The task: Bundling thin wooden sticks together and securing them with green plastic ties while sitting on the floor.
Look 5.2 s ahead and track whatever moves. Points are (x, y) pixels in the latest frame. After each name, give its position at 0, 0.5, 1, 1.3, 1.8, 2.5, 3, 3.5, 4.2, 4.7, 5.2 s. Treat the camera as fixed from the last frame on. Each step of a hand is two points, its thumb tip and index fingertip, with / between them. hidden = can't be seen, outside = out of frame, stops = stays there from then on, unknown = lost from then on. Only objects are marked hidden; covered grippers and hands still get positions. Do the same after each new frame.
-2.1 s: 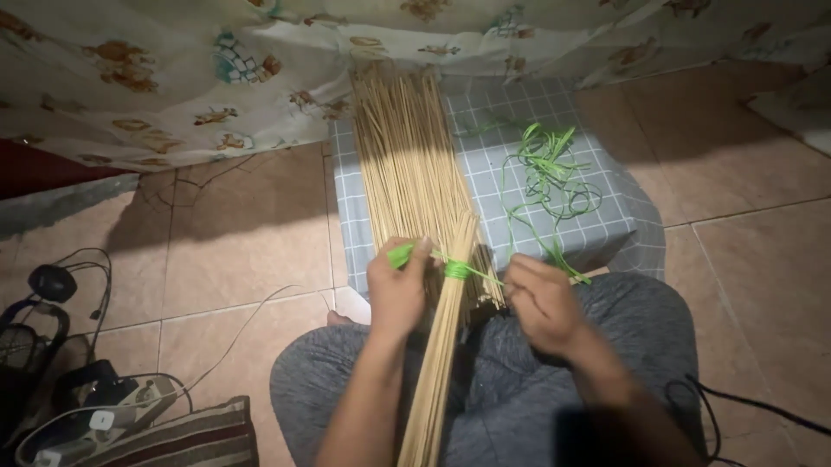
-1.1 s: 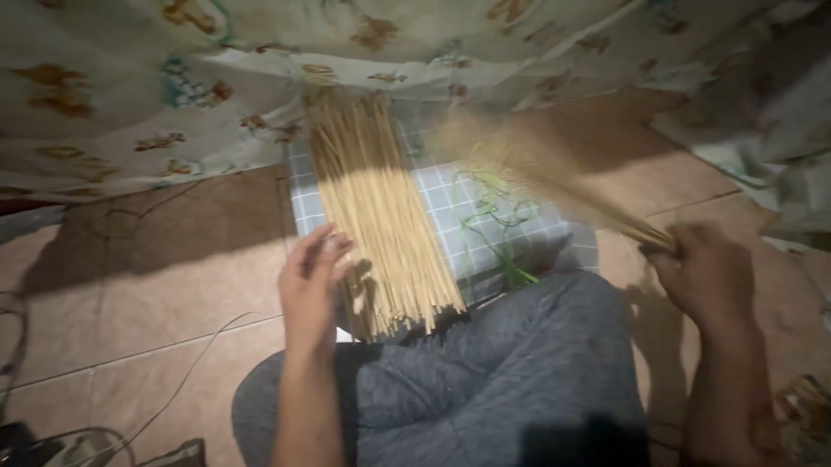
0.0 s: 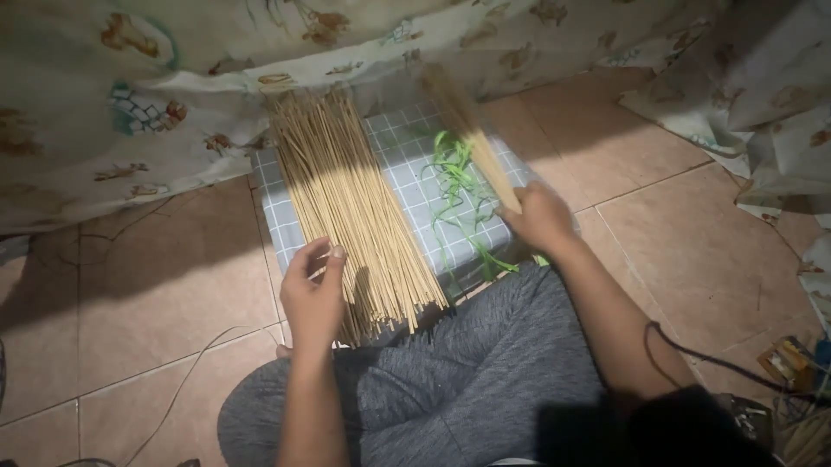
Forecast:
stick bundle with green tie: (488, 165) (479, 156) (467, 159) (455, 159) (469, 165) stops
untied bunch of thin wooden sticks: hidden hidden hidden hidden (293, 232) (295, 227) (295, 229) (272, 235) (261, 230) (213, 221) (158, 223)
left hand: (342, 251)/(328, 242) (332, 265)/(301, 257) (329, 264)/(304, 271) (324, 267)/(300, 265) (332, 265)/(301, 250) (315, 253)/(282, 233) (320, 255)/(281, 233) (297, 267)/(266, 237) (313, 253)/(299, 254) (279, 260)/(282, 264) (259, 254)/(260, 259)
right hand: (504, 213)/(514, 199) (494, 207)/(508, 187) (488, 202)/(508, 186) (483, 209)/(485, 189) (352, 317)/(340, 274) (352, 329)/(341, 284) (351, 332)/(342, 286) (353, 322)/(344, 284) (354, 323)/(344, 284) (353, 322)/(345, 284) (355, 321)/(358, 291)

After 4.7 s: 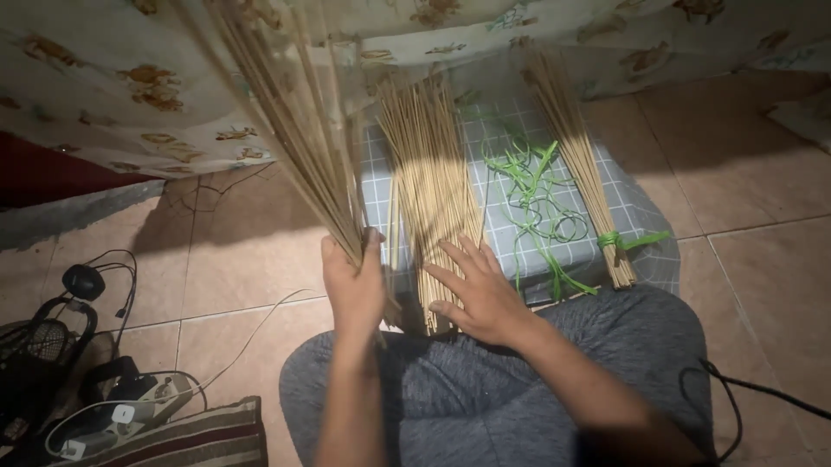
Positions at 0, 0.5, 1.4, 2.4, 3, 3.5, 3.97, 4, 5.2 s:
untied bunch of thin wooden sticks: (325, 188) (290, 182) (312, 209) (589, 214) (277, 188) (351, 173) (344, 182) (344, 183) (406, 207)
left hand: (375, 235)/(375, 238) (367, 226)/(365, 231) (361, 238)/(372, 248) (511, 346)/(510, 332) (360, 213)/(363, 222) (388, 226)/(396, 228) (395, 225)/(404, 244) (394, 226)/(403, 244) (453, 242)/(453, 252)
right hand: (428, 307)/(424, 268) (429, 306)/(434, 278) (433, 290)/(429, 268) (475, 295)/(476, 249) (569, 222)/(568, 214) (471, 274)/(476, 249) (481, 260)/(488, 244) (484, 260)/(490, 243) (457, 292)/(460, 266)

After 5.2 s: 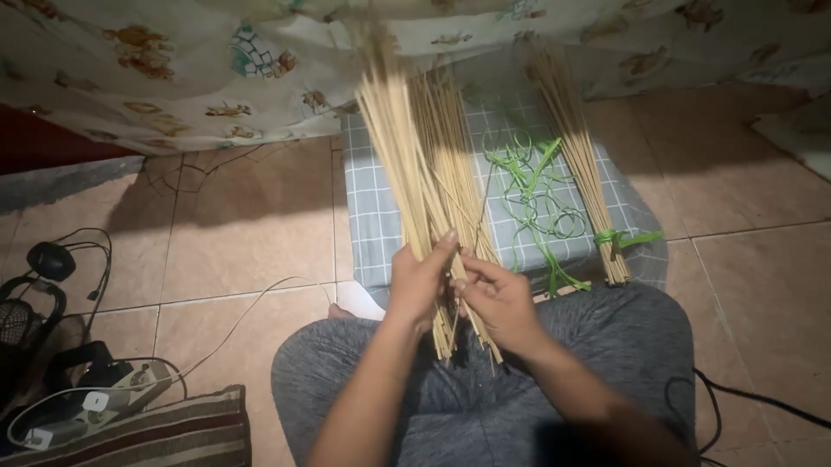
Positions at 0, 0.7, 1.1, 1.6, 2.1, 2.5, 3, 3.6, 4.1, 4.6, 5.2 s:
untied bunch of thin wooden sticks: (410, 195) (400, 193) (384, 189) (357, 182) (359, 178) (365, 181) (374, 181) (259, 154) (334, 149) (340, 152) (379, 175)
left hand: (459, 233)/(456, 243) (434, 240)/(445, 248) (421, 235)/(433, 250) (399, 230)/(408, 243) (406, 225)/(415, 223) (413, 228)/(423, 220) (427, 224)/(434, 226) (346, 180)/(356, 203) (381, 194)/(383, 210) (380, 218)/(384, 205) (414, 211)/(426, 211)
right hand: (456, 285)/(460, 258) (470, 271)/(482, 239) (488, 274)/(483, 238) (500, 264)/(501, 227) (488, 275)/(488, 239) (462, 284)/(457, 254) (445, 280)/(444, 269) (494, 243)/(491, 241) (499, 260)/(502, 250) (514, 252)/(513, 250) (502, 274)/(497, 266)

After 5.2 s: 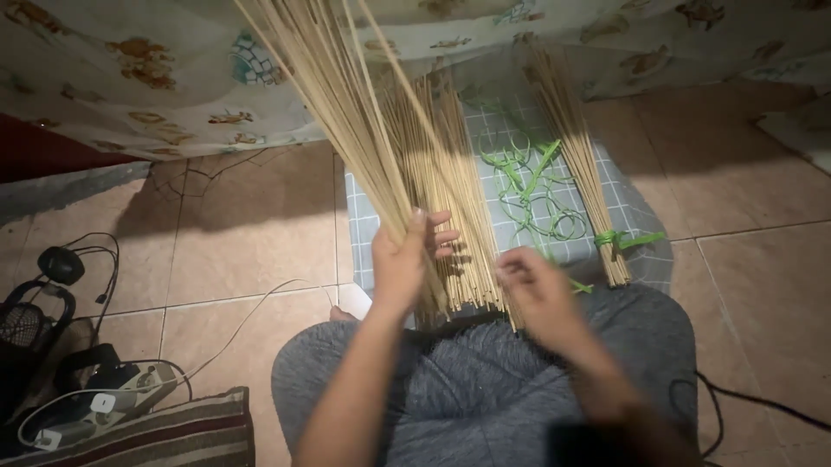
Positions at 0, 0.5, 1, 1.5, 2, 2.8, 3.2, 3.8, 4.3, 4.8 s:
untied bunch of thin wooden sticks: (377, 175) (328, 167) (330, 155) (312, 176) (416, 174) (338, 176) (415, 190) (518, 195) (294, 184) (336, 160)
left hand: (412, 210)/(424, 210) (392, 196)/(402, 205) (393, 200)/(394, 202) (371, 217)/(375, 220) (426, 233)/(406, 240) (384, 235)/(386, 242) (445, 257)/(443, 279) (497, 287)/(491, 298) (379, 201)/(384, 217) (389, 198)/(397, 212)
right hand: (500, 272)/(496, 264) (477, 255)/(475, 252) (495, 253)/(496, 245) (496, 254)/(494, 244) (493, 256)/(493, 249) (493, 254)/(493, 247) (503, 226)/(494, 203) (517, 229)/(517, 236) (573, 206)/(575, 201) (521, 211)/(533, 188)

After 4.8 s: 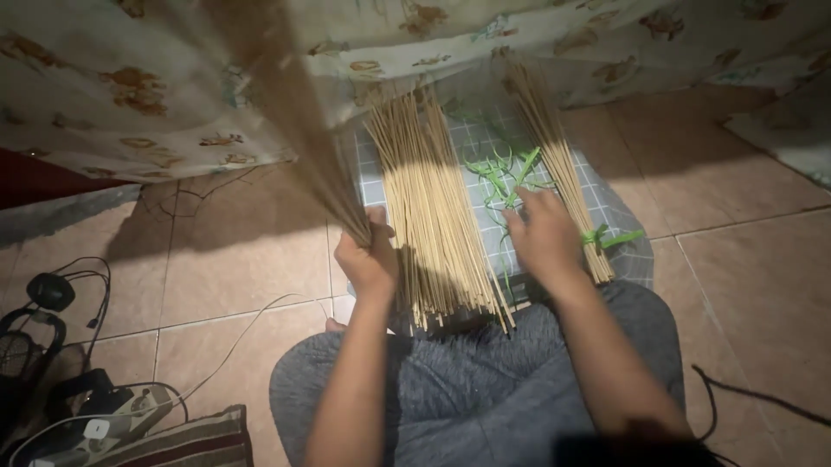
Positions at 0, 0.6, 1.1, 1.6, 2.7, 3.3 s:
untied bunch of thin wooden sticks: (325, 175) (310, 174) (364, 170) (471, 184) (395, 182) (325, 171)
green plastic tie strip: (493, 175) (495, 177) (515, 196) (509, 259) (471, 237) (528, 249)
left hand: (377, 209)/(385, 222) (373, 198)/(378, 187) (413, 220)/(417, 209) (506, 267)/(502, 253) (442, 228)/(427, 248) (386, 206)/(389, 199)
right hand: (506, 215)/(516, 193) (513, 215)/(517, 210) (556, 195)/(541, 168) (536, 176)/(533, 174) (495, 239)/(489, 216) (529, 223)/(516, 209)

